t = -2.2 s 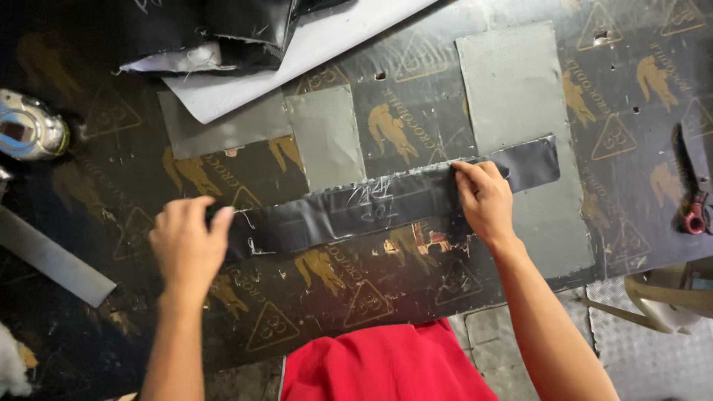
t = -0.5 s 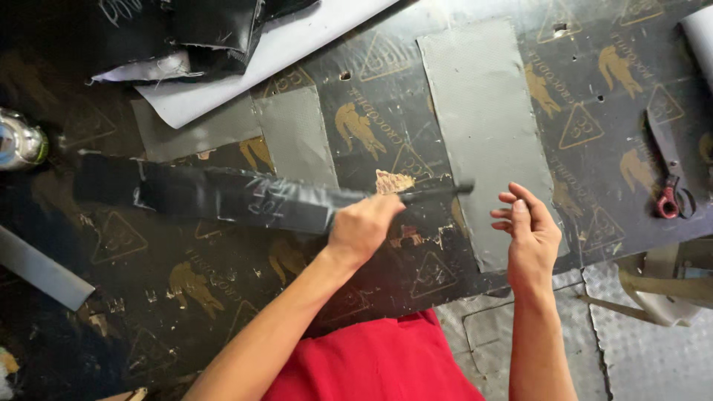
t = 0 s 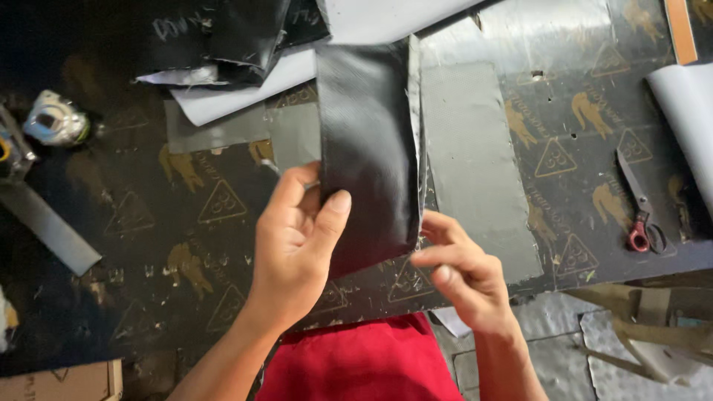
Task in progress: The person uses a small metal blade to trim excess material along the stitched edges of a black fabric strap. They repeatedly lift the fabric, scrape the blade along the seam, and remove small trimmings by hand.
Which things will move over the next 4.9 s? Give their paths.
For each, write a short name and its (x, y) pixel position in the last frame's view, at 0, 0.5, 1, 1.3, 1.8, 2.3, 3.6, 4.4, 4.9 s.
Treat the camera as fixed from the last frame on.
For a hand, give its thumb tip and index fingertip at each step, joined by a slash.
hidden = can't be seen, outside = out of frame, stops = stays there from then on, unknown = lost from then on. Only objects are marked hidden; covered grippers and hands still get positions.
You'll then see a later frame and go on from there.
black stitched fabric strap: (370, 156) (145, 131) (206, 187) (193, 187) (185, 170) (186, 172) (140, 156) (146, 156) (150, 156)
small metal razor blade: hidden hidden hidden hidden (190, 105) (176, 124) (108, 111) (121, 114) (129, 115)
left hand: (343, 199)/(344, 171) (11, 105)/outside (153, 129)/(135, 110) (150, 120)/(159, 111) (151, 118)/(147, 118) (153, 153)/(148, 135) (124, 150)/(138, 145) (146, 140)/(132, 131) (148, 140)/(130, 130)
right hand: (441, 272)/(422, 263) (341, 289)/(327, 288) (268, 171)/(262, 164) (215, 142)/(221, 143) (183, 107)/(189, 111) (177, 121)/(184, 124) (107, 112)/(111, 108) (122, 115)/(118, 112) (129, 113)/(127, 112)

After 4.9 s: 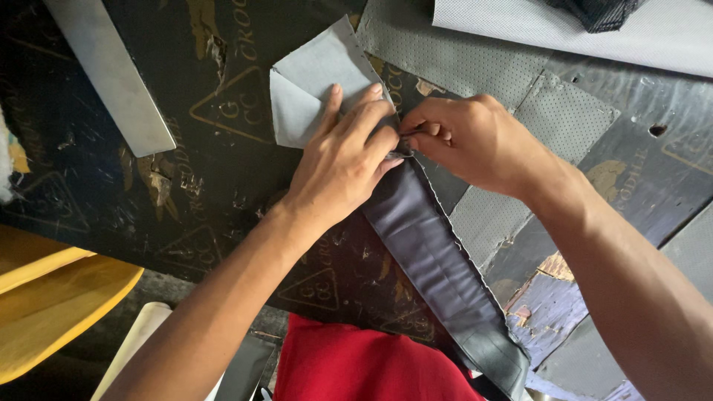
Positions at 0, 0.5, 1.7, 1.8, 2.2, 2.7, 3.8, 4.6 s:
black stitched fabric strap: (409, 223) (408, 219) (408, 217) (409, 217) (415, 218) (415, 233) (456, 245) (510, 162)
small metal razor blade: (408, 136) (406, 133) (408, 132) (409, 134) (412, 147) (431, 154) hidden (532, 16)
left hand: (398, 164)/(389, 143) (394, 157)/(390, 138) (394, 153)/(390, 138) (397, 162)/(389, 146) (392, 177)/(396, 160) (397, 189)/(392, 168) (422, 171)/(421, 160) outside
right hand: (413, 138)/(406, 124) (409, 139)/(404, 124) (413, 140)/(406, 128) (414, 141)/(408, 128) (416, 152)/(418, 137) (440, 170)/(447, 155) (477, 299)/(469, 295) (541, 30)/(541, 14)

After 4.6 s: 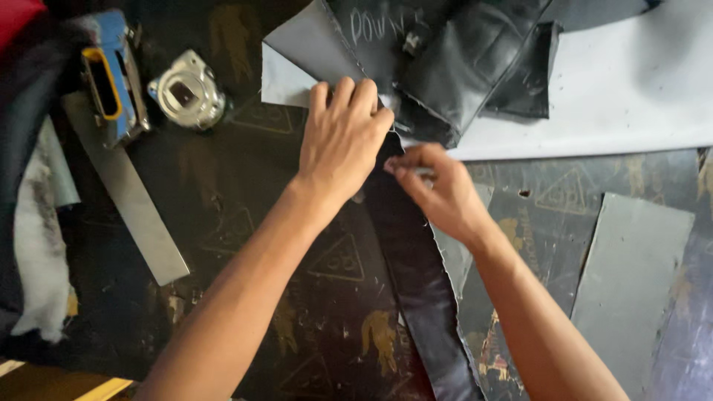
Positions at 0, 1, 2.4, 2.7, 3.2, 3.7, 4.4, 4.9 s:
black stitched fabric strap: (410, 245) (429, 217) (688, 315) outside outside outside outside outside
small metal razor blade: (393, 164) hidden outside outside outside outside outside outside
left hand: (377, 125)/(375, 124) (386, 193)/(381, 179) outside outside outside outside outside outside
right hand: (400, 170)/(399, 161) (455, 242)/(461, 236) outside outside outside outside outside outside

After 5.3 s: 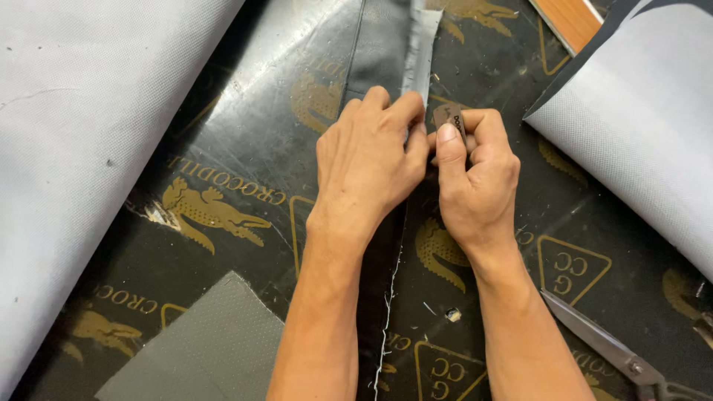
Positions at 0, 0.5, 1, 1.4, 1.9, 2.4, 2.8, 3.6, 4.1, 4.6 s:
black stitched fabric strap: (384, 234) (374, 215) (370, 208) (365, 208) (371, 207) (374, 204) (365, 197) (371, 210) (365, 209) (365, 214)
small metal razor blade: (448, 119) (430, 123) (413, 130) (406, 124) (414, 118) (408, 119) (428, 117) (450, 115) (444, 116) (414, 131)
left hand: (422, 125)/(410, 120) (390, 115)/(392, 102) (381, 101)/(391, 91) (364, 110)/(370, 116) (387, 104)/(359, 111) (388, 52)/(362, 109) (322, 32)/(334, 96) (379, 106)/(364, 66) (370, 90)/(368, 75) (368, 98)/(380, 91)
right hand: (445, 125)/(447, 127) (427, 129)/(425, 128) (412, 138)/(412, 132) (404, 128)/(403, 131) (410, 121)/(410, 126) (404, 127)/(398, 129) (424, 129)/(420, 123) (449, 125)/(449, 117) (440, 126)/(437, 125) (414, 140)/(414, 133)

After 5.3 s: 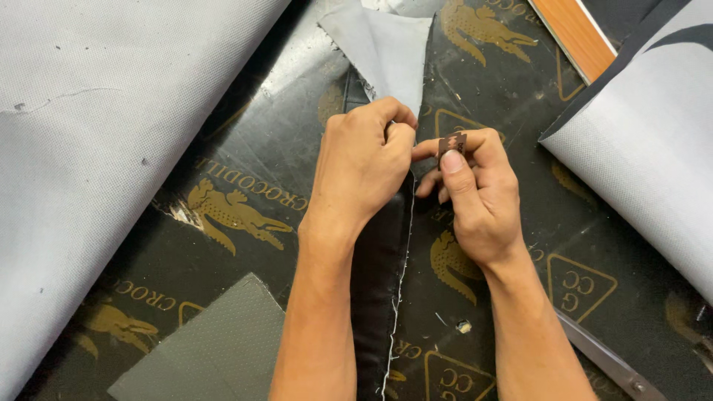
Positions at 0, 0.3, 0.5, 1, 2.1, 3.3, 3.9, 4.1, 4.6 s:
black stitched fabric strap: (387, 228) (386, 232) (387, 228) (391, 228) (372, 213) (237, 9) (423, 64) (415, 75) (364, 15)
small metal razor blade: (451, 145) (432, 151) (444, 145) (454, 155) (455, 167) (519, 111) (513, 115) (517, 108) (495, 108)
left hand: (402, 120)/(412, 119) (395, 125)/(407, 121) (386, 122)/(394, 121) (437, 82)/(430, 44) (431, 151)/(401, 163) (292, 7)/outside (408, 131)/(401, 109) (378, 100)/(384, 78) (329, 113)/(333, 118)
right hand: (449, 156)/(446, 151) (434, 159)/(432, 156) (441, 155)/(434, 154) (454, 166)/(453, 158) (459, 168)/(451, 156) (503, 118)/(507, 117) (511, 121)/(501, 128) (517, 116)/(500, 124) (497, 112)/(485, 117)

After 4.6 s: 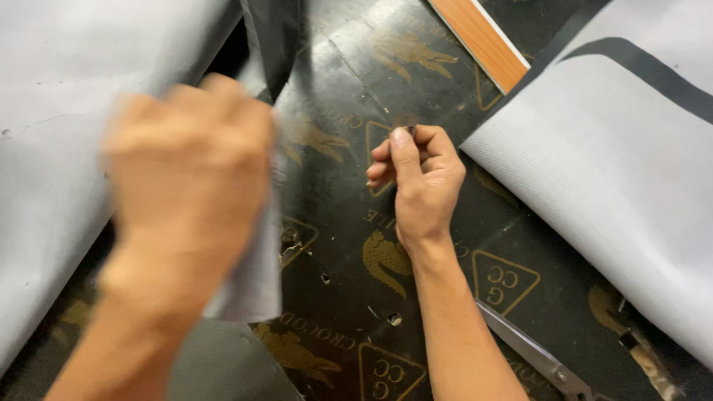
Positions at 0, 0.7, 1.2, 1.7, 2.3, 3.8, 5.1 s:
black stitched fabric strap: (267, 61) (380, 102) (376, 104) (372, 106) (370, 124) (377, 120) (377, 112)
small metal razor blade: (405, 129) (439, 138) (434, 141) (428, 147) (428, 145) (414, 148) (416, 138)
left hand: (246, 139)/(250, 143) (400, 159)/(395, 139) (394, 147)/(388, 122) (388, 151)/(389, 124) (379, 170)/(368, 175) (390, 148)/(379, 152) (389, 146)/(380, 151)
right hand: (406, 133)/(400, 136) (437, 139)/(431, 150) (425, 150)/(419, 156) (417, 149)/(421, 157) (419, 149)/(420, 156) (405, 150)/(411, 165) (408, 142)/(414, 156)

